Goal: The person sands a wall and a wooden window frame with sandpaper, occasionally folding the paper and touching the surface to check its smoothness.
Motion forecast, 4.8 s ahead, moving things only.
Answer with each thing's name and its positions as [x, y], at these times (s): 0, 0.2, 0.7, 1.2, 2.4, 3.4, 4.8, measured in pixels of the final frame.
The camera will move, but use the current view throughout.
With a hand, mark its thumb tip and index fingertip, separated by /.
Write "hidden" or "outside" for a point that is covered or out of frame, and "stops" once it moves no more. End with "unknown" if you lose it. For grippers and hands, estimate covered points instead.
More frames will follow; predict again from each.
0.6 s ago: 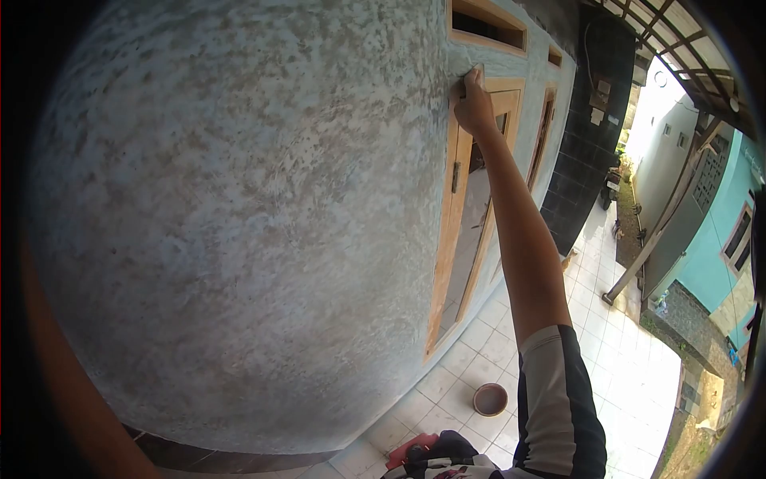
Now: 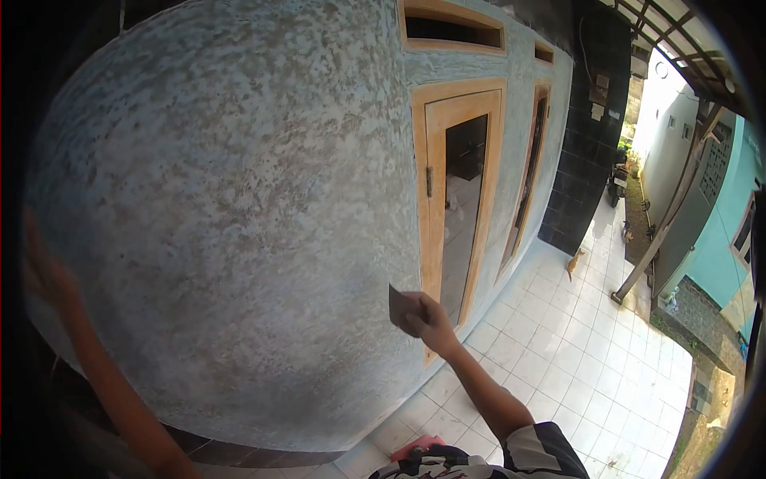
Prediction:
brown sandpaper sheet: [402, 309] [393, 406] [381, 406] [376, 425] [368, 352] [389, 139] [344, 382]
right hand: [410, 316]/[404, 296] [402, 411]/[394, 395] [394, 415]/[386, 398] [378, 427]/[369, 419] [384, 364]/[361, 342] [389, 164]/[371, 129] [347, 376]/[347, 370]

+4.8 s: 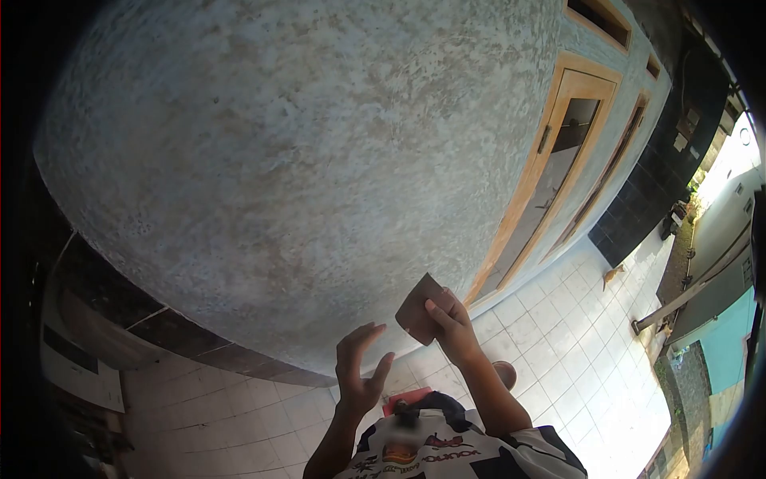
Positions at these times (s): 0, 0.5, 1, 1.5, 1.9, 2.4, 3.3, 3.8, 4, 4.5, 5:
brown sandpaper sheet: [421, 309] [424, 322] [418, 316] [439, 320] [446, 311] [443, 308] [492, 185] [486, 180] [488, 179] [504, 252] [438, 335]
left hand: [390, 354]/[377, 329] [392, 351]/[389, 335] [387, 337]/[385, 325] [411, 340]/[413, 329] [420, 333]/[423, 325] [417, 326]/[422, 324] [357, 327]/[353, 326] [347, 330]/[347, 331] [352, 332]/[352, 332] [365, 336]/[362, 339] [439, 345]/[421, 321]
right hand: [428, 303]/[427, 297] [435, 327]/[439, 313] [402, 341]/[415, 313] [429, 338]/[443, 308] [438, 330]/[449, 306] [438, 326]/[447, 301] [501, 207]/[498, 169] [490, 207]/[496, 169] [489, 208]/[495, 170] [504, 263]/[503, 243] [454, 344]/[461, 312]

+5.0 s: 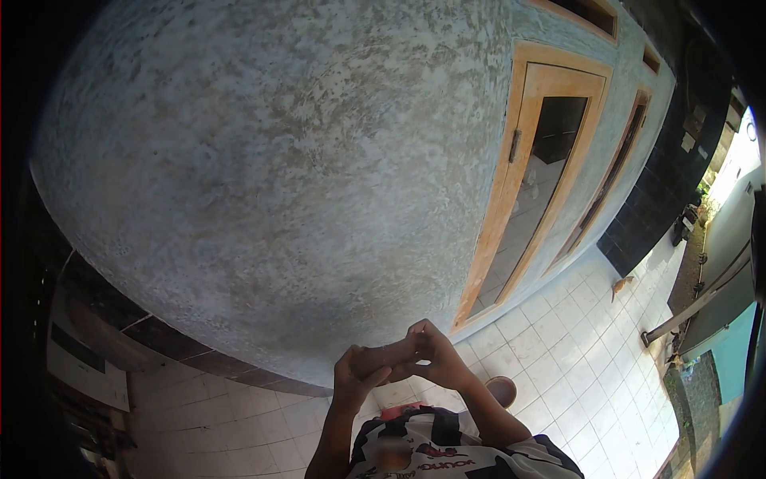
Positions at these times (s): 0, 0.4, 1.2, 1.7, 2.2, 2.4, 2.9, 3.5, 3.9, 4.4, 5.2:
brown sandpaper sheet: [385, 358] [384, 371] [199, 194] [192, 193] [203, 194] [194, 188] [204, 202] [181, 188] [135, 264] [129, 274] [133, 269]
left hand: [387, 369]/[372, 342] [389, 379]/[397, 366] [219, 211]/[199, 162] [215, 213]/[191, 163] [226, 209]/[200, 166] [218, 200]/[192, 157] [228, 207]/[199, 167] [211, 197]/[174, 162] [149, 257]/[121, 250] [145, 263]/[117, 251] [154, 259]/[125, 244]
right hand: [400, 370]/[408, 337] [394, 381]/[403, 352] [393, 337]/[402, 328] [400, 343]/[409, 321] [397, 342]/[411, 304] [400, 351]/[413, 313] [408, 355]/[421, 315] [385, 369]/[394, 333] [389, 363]/[402, 328] [377, 373]/[390, 339] [350, 375]/[364, 341]

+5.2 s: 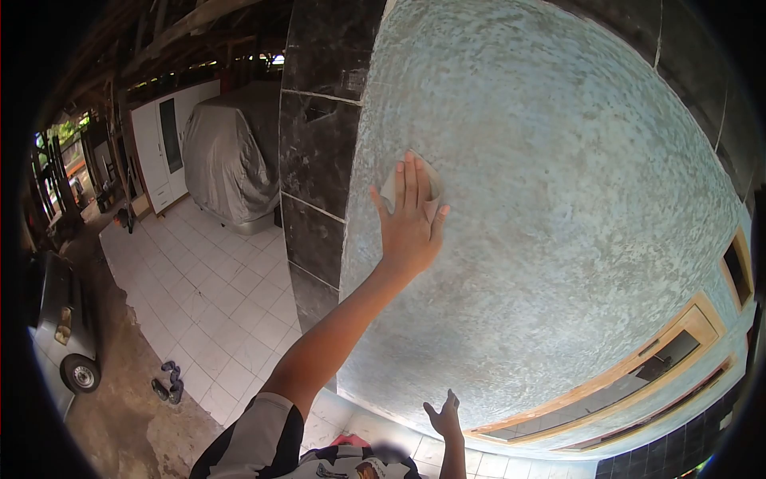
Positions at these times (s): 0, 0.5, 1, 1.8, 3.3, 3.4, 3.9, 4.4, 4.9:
brown sandpaper sheet: [412, 192] [414, 397] [379, 400] [451, 392] [517, 401] [515, 401] [521, 398] [489, 420] [423, 411]
left hand: [443, 211]/[429, 170] [400, 405]/[406, 400] [378, 394]/[374, 385] [440, 379]/[441, 368] [464, 299]/[420, 254] [466, 300]/[422, 255] [463, 298]/[423, 253] [468, 300]/[424, 255] [409, 366]/[430, 380]
right hand: [422, 405]/[452, 391] [430, 402]/[428, 387] [381, 404]/[387, 393] [451, 393]/[453, 383] [506, 399]/[520, 397] [505, 402]/[515, 398] [510, 398]/[524, 396] [487, 425]/[488, 416] [417, 426]/[415, 410]

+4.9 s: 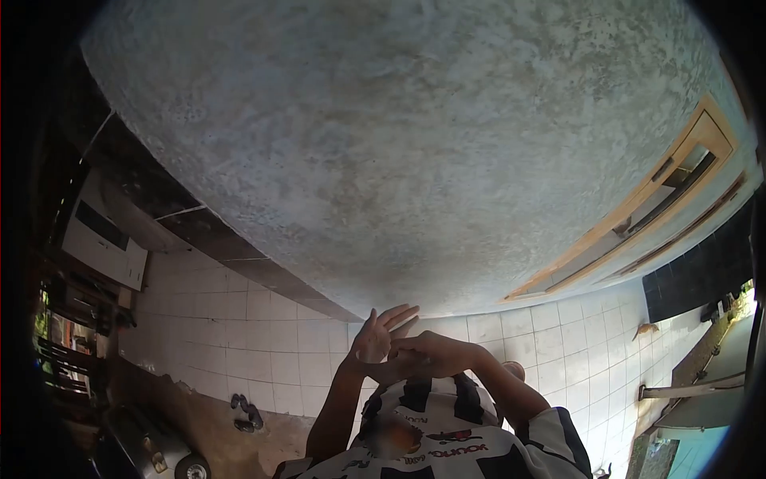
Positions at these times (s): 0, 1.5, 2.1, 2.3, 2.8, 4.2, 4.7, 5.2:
brown sandpaper sheet: [405, 352] [268, 224] [243, 236] [263, 233] [248, 241] [283, 229] [343, 319] [363, 317]
left hand: [364, 307]/[404, 303] [300, 217]/[254, 214] [271, 224]/[241, 229] [288, 227]/[254, 229] [279, 222]/[247, 231] [310, 240]/[281, 220] [308, 310]/[337, 304] [354, 330]/[347, 310]

